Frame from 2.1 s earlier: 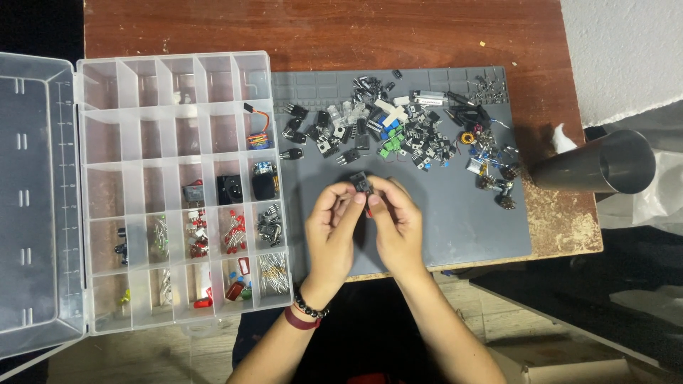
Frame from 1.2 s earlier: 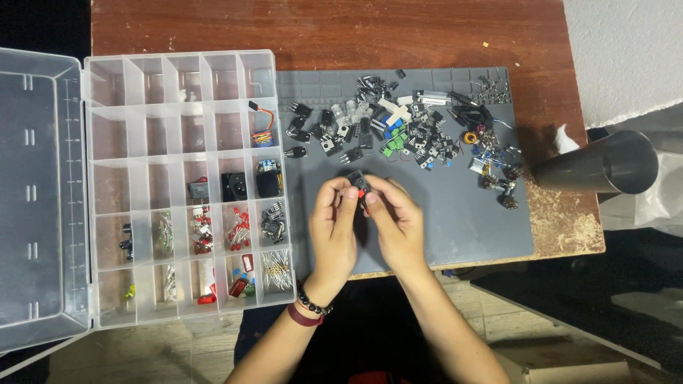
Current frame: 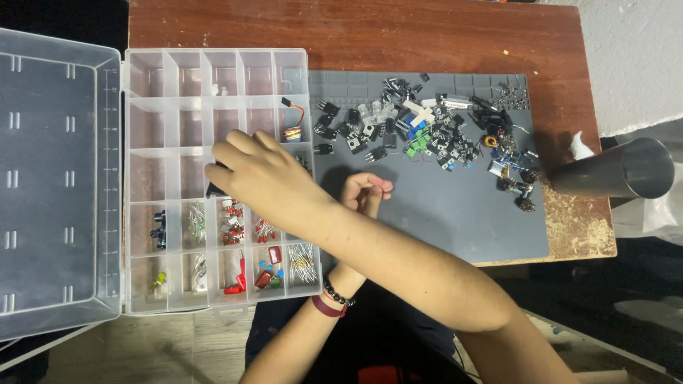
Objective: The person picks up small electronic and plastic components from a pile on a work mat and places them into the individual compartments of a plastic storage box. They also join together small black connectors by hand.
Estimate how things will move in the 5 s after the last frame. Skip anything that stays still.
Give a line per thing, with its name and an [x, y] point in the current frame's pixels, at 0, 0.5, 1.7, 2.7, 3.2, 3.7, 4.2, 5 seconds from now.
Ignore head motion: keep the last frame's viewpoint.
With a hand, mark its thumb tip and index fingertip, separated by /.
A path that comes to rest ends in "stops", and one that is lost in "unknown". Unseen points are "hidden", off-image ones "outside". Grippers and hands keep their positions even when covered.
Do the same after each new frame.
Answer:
long black plastic switch with red part: [216, 187] [223, 184] [224, 176] stops
small flat black electronic component: hidden hidden [371, 159] [384, 186] [381, 183] [387, 186] stops
left hand: [378, 183]/[377, 184] [378, 183]/[377, 182] [339, 186]/[348, 177] [387, 189]/[387, 178] [379, 186]/[383, 174] [390, 192]/[388, 175] [377, 186]/[384, 179] [385, 191]/[388, 177]
right hand: [235, 168]/[224, 177] [242, 179]/[232, 182] [352, 155]/[367, 146] [394, 181]/[397, 182] [387, 187]/[388, 179] [398, 179]/[382, 187] [389, 186]/[377, 171] [392, 188]/[393, 186]

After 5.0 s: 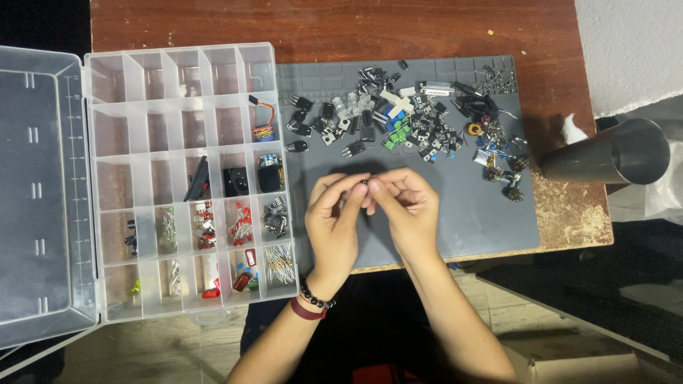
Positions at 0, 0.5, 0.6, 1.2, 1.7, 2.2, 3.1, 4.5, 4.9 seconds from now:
small flat black electronic component: [366, 182] [371, 179] [364, 182] [281, 193] [220, 197] [168, 200] stops
yellow toroidal inductor coil: [474, 129] [474, 129] [474, 129] [474, 129] [474, 129] [474, 129] [475, 129] [371, 175] [368, 175]
left hand: [362, 187]/[364, 172] [354, 182]/[366, 175] [352, 182]/[364, 179] [361, 193]/[366, 190] [380, 193]/[385, 190] [380, 186]/[378, 181] [376, 190]/[380, 182] [362, 180]/[367, 169] [366, 182]/[365, 172]
right hand: [373, 183]/[374, 181] [367, 186]/[368, 170] [369, 185]/[372, 174] [271, 207]/[269, 192] [137, 196]/[139, 196] [184, 165]/[195, 168] [478, 140]/[480, 124] [368, 186]/[378, 165] [375, 177]/[376, 167]

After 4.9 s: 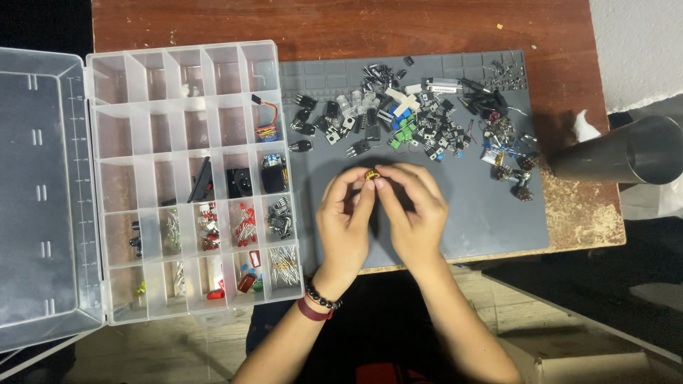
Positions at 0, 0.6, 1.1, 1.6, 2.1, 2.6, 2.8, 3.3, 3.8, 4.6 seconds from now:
yellow toroidal inductor coil: [371, 175] [374, 175] [378, 175] [381, 179] [375, 179] [388, 186] [393, 186] [365, 199] [383, 185] [382, 187]
left hand: [369, 182]/[368, 172] [371, 181]/[371, 172] [373, 181]/[372, 172] [376, 184]/[378, 175] [366, 184]/[373, 174] [380, 189]/[389, 183] [384, 190]/[393, 184] [369, 190]/[380, 197] [382, 190]/[383, 175] [385, 192]/[383, 179]
right hand: [378, 177]/[379, 167] [387, 175]/[380, 168] [386, 177]/[382, 169] [397, 177]/[387, 174] [383, 181]/[382, 171] [404, 171]/[388, 180] [405, 171]/[392, 180] [365, 206]/[370, 185] [394, 180]/[384, 177] [392, 192]/[392, 183]

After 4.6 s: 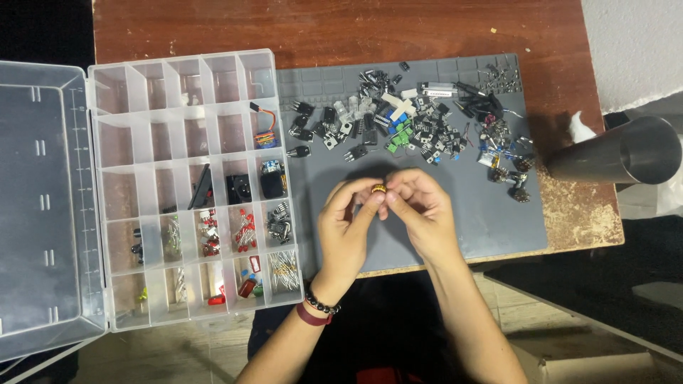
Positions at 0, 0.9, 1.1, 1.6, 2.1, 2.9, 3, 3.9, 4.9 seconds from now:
left hand: [382, 193]/[380, 180] [375, 190]/[383, 184] [372, 189]/[380, 183] [372, 188]/[379, 181] [373, 189]/[373, 175] [376, 191]/[378, 183] [376, 191]/[379, 183] [395, 197]/[392, 182] [385, 194]/[385, 180]
right hand: [389, 193]/[389, 184] [374, 204]/[390, 198] [372, 201]/[389, 201] [376, 196]/[395, 202] [387, 183]/[395, 180] [382, 193]/[394, 169] [380, 194]/[388, 174] [396, 183]/[399, 176] [390, 186]/[392, 178]

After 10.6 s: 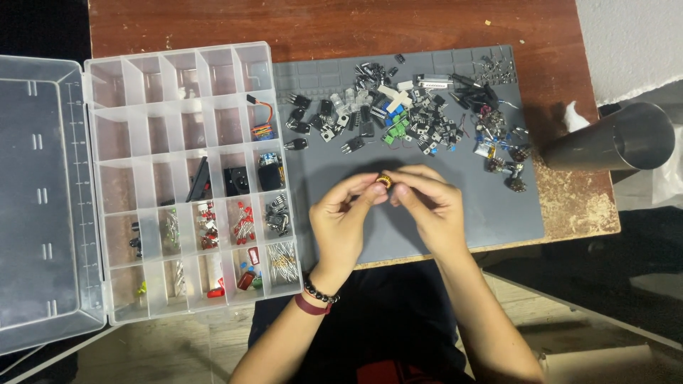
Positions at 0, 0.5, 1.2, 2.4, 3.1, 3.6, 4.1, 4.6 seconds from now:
yellow toroidal inductor coil: [384, 180] [392, 184] [390, 180] [302, 93] [249, 100] [253, 92] stops
left hand: [384, 186]/[378, 175] [386, 190]/[389, 172] [390, 186]/[386, 168] [377, 183]/[375, 168] [388, 186]/[394, 178] [386, 190]/[391, 173] [395, 178]/[398, 173] [395, 177]/[398, 172]
right hand: [397, 186]/[388, 174] [391, 185]/[395, 171] [393, 184]/[394, 170] [310, 106]/[316, 86] [262, 99]/[264, 97] [269, 107]/[267, 104] [486, 108]/[500, 101] [494, 96]/[500, 94]

